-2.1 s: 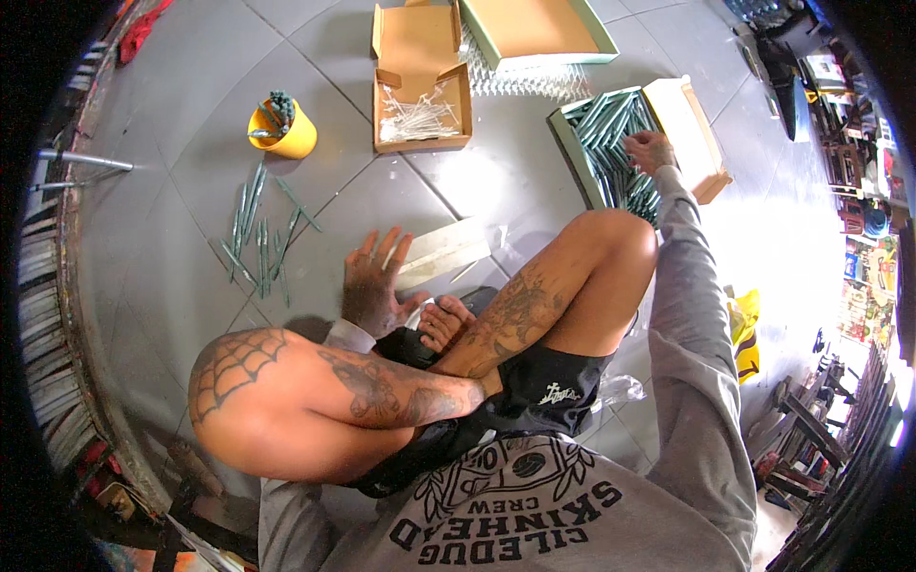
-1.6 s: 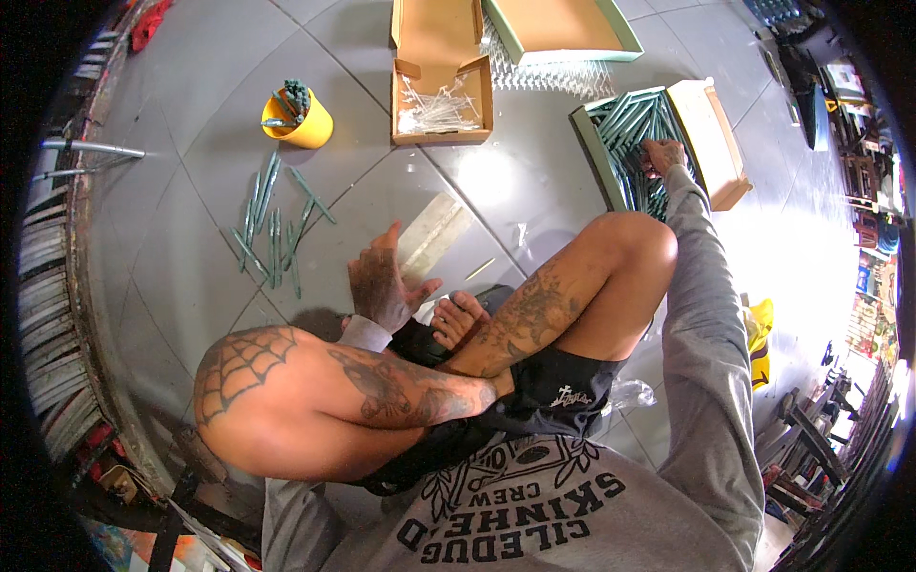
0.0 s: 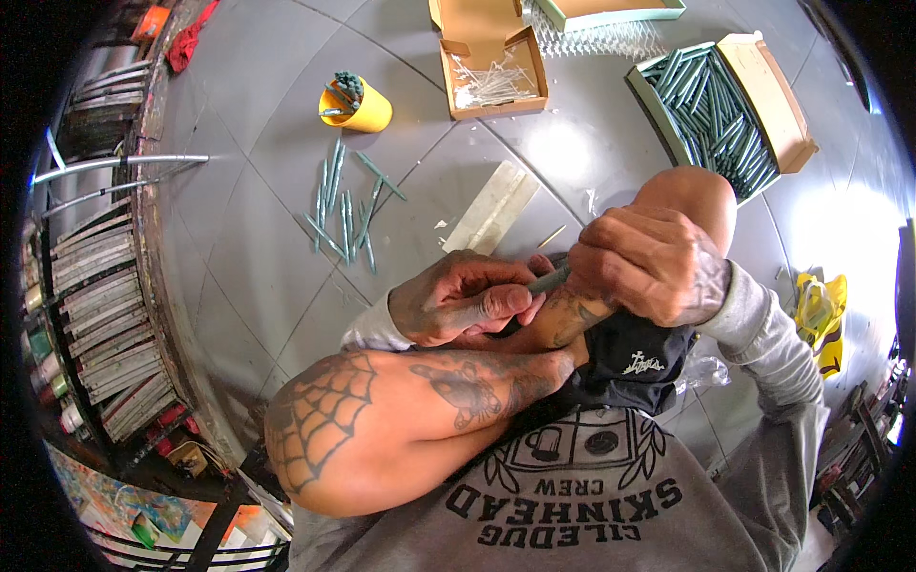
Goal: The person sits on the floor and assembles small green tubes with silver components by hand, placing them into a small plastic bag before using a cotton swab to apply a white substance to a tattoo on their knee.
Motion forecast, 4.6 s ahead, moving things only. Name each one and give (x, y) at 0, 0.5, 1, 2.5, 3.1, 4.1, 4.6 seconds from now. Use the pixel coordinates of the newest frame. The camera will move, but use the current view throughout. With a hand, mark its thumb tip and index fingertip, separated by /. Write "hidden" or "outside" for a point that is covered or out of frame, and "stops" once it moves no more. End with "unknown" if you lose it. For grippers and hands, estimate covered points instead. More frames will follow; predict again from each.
white rectangular block: (491, 210) (491, 210) (491, 210) (491, 210) (491, 210) (494, 230) (488, 242)
green pen: (550, 280) (521, 308) (478, 239) (514, 211) (511, 211) (508, 247) (512, 299)
left hand: (528, 291)/(528, 316) (507, 310)/(504, 325) (475, 247)/(474, 228) (493, 237)/(486, 235) (490, 233)/(478, 230) (483, 269)/(467, 224) (478, 261)/(467, 222)
right hand: (590, 272)/(585, 250) (544, 308)/(550, 320) (539, 218)/(523, 222) (525, 175)/(536, 175) (520, 178)/(536, 175) (526, 231)/(530, 199) (520, 283)/(532, 259)

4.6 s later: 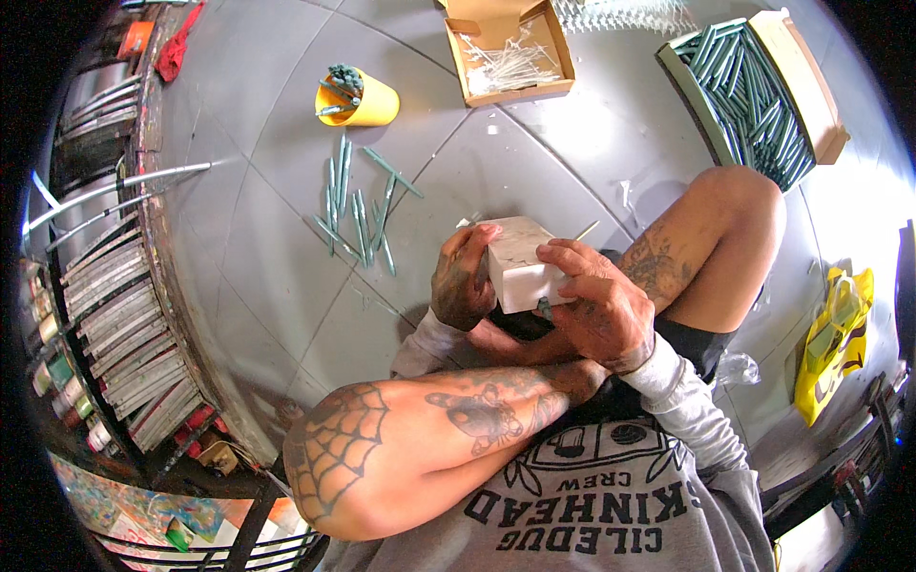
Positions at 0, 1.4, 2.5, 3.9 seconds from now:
white rectangular block: (521, 262) (540, 190) (518, 227) (518, 227)
green pen: (544, 303) (560, 167) (555, 190) hidden
left hand: (506, 264)/(493, 226) (570, 199)/(539, 153) (291, 274)/(275, 255) (510, 216)/(532, 207)
right hand: (555, 299)/(570, 279) (567, 153)/(581, 140) (519, 45)/(516, 41) (533, 178)/(543, 191)

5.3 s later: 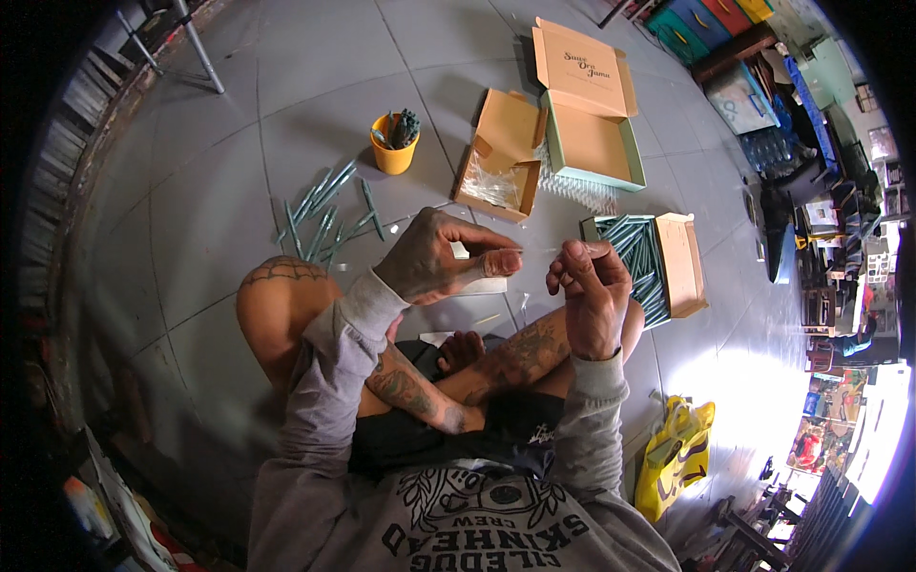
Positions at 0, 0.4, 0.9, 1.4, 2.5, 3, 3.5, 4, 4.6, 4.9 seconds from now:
clear sticker strip with white lettering: (541, 252) (548, 253) (516, 286) (520, 306) (511, 319) (510, 315) (511, 315) (510, 321) stops
left hand: (513, 262)/(511, 251) (521, 259)/(521, 251) (520, 248)/(522, 250) (525, 281)/(520, 271) (518, 291)/(515, 278) (517, 285)/(517, 273) (519, 289)/(517, 274) (518, 291)/(519, 274) (516, 284)/(516, 270) (518, 292)/(518, 275)
right hand: (575, 245)/(572, 256) (565, 253)/(564, 256) (518, 317)/(529, 299) (550, 275)/(545, 268) (539, 293)/(537, 282) (549, 290)/(539, 279) (541, 288)/(540, 284) (547, 293)/(543, 288) (547, 291)/(543, 280) (538, 297)/(546, 288)

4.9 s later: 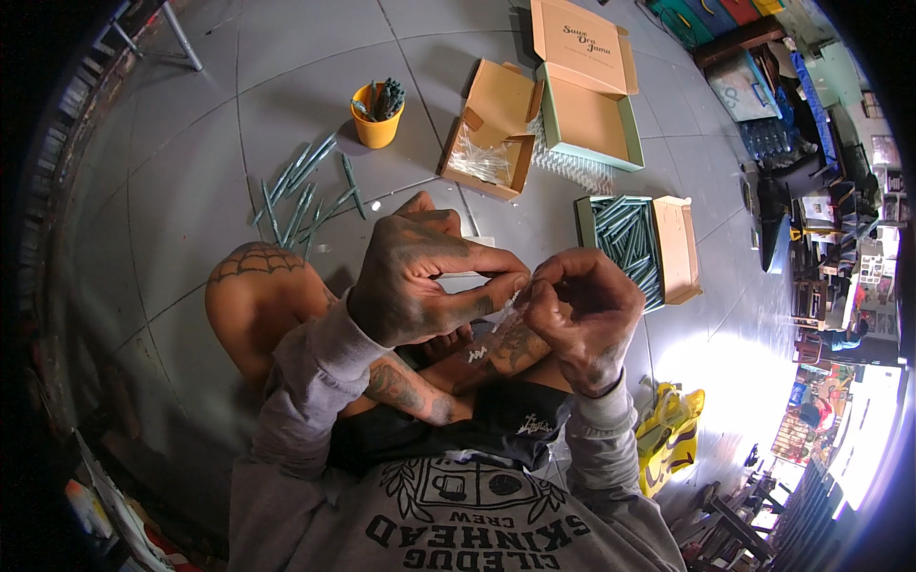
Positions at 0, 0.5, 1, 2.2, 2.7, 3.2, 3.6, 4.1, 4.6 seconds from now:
left hand: (511, 286)/(512, 267) (508, 283)/(510, 266) (506, 283)/(509, 266) (496, 291)/(494, 273) (494, 285)/(494, 270) (494, 283)/(490, 269) (492, 285)/(491, 268) (493, 291)/(493, 274) (494, 281)/(493, 270)

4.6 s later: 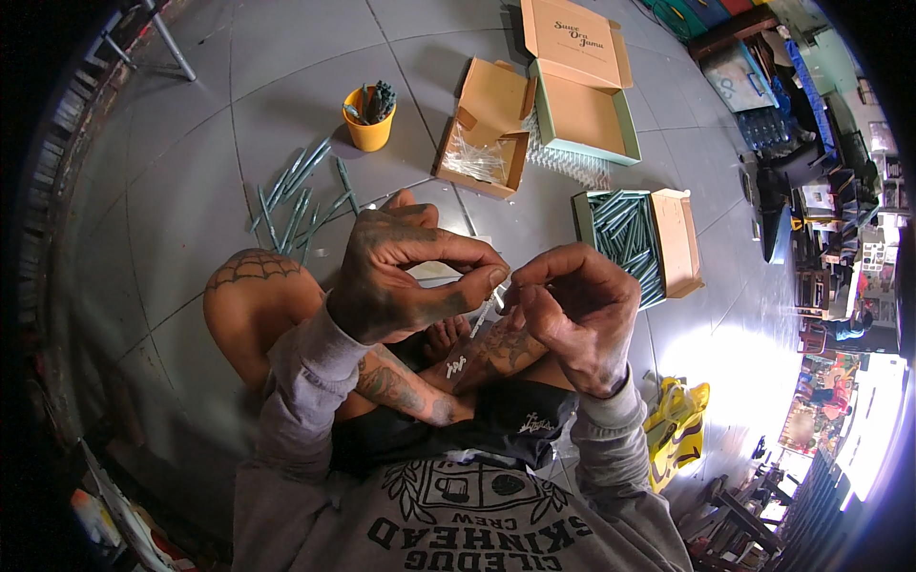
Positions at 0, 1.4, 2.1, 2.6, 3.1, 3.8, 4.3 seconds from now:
clear sticker strip with white lettering: (479, 325) (479, 328) (474, 328) (476, 332) (466, 335) (480, 326) (465, 278)
left hand: (484, 280)/(482, 269) (485, 288)/(483, 271) (479, 286)/(476, 274) (482, 293)/(481, 275) (487, 292)/(483, 279) (484, 272)/(484, 261) (475, 245)/(477, 226)
right hand: (524, 298)/(521, 281) (520, 291)/(526, 286) (523, 299)/(520, 284) (522, 295)/(526, 289) (523, 294)/(512, 288) (517, 281)/(514, 277) (496, 283)/(497, 283)

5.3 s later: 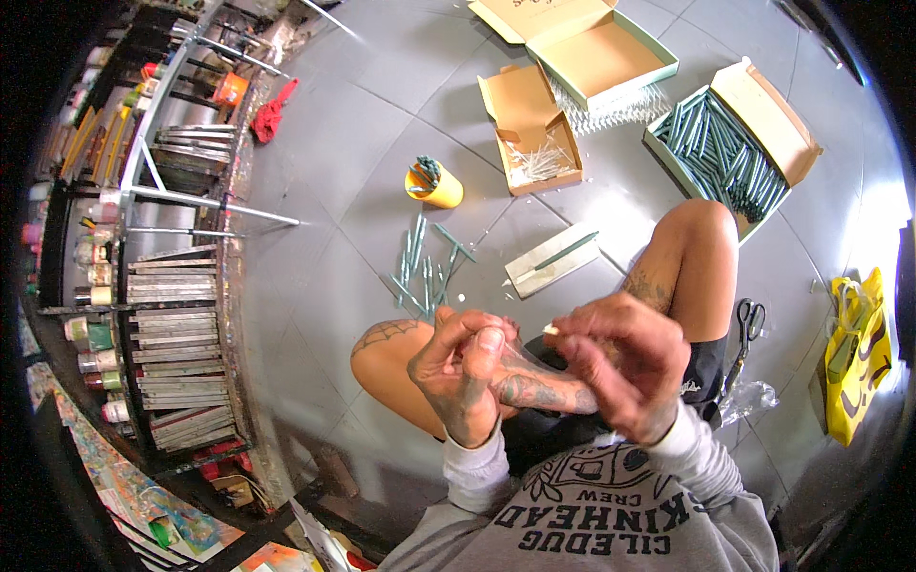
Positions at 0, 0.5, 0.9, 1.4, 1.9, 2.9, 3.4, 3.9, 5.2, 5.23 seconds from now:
clear sticker strip with white lettering: (501, 346) (527, 376) (529, 379) (527, 377) (529, 379) (530, 358) hidden hidden (525, 427) (525, 428)
small wooden stick: (551, 330) (534, 360) (533, 364) (532, 366) (534, 365) (541, 339) (529, 371) stops
left hand: (498, 336)/(497, 322) (514, 362)/(504, 352) (517, 362)/(504, 347) (515, 363)/(501, 347) (515, 366)/(503, 352) (521, 362)/(509, 351) (513, 370)/(500, 359) (510, 378)/(496, 365) (528, 379)/(515, 357) (526, 379)/(515, 357)
right hand: (573, 345)/(569, 326) (553, 380)/(558, 359) (551, 381)/(560, 366) (541, 389)/(554, 364) (542, 390)/(557, 367) (554, 363)/(559, 335) (549, 391)/(551, 369) stops

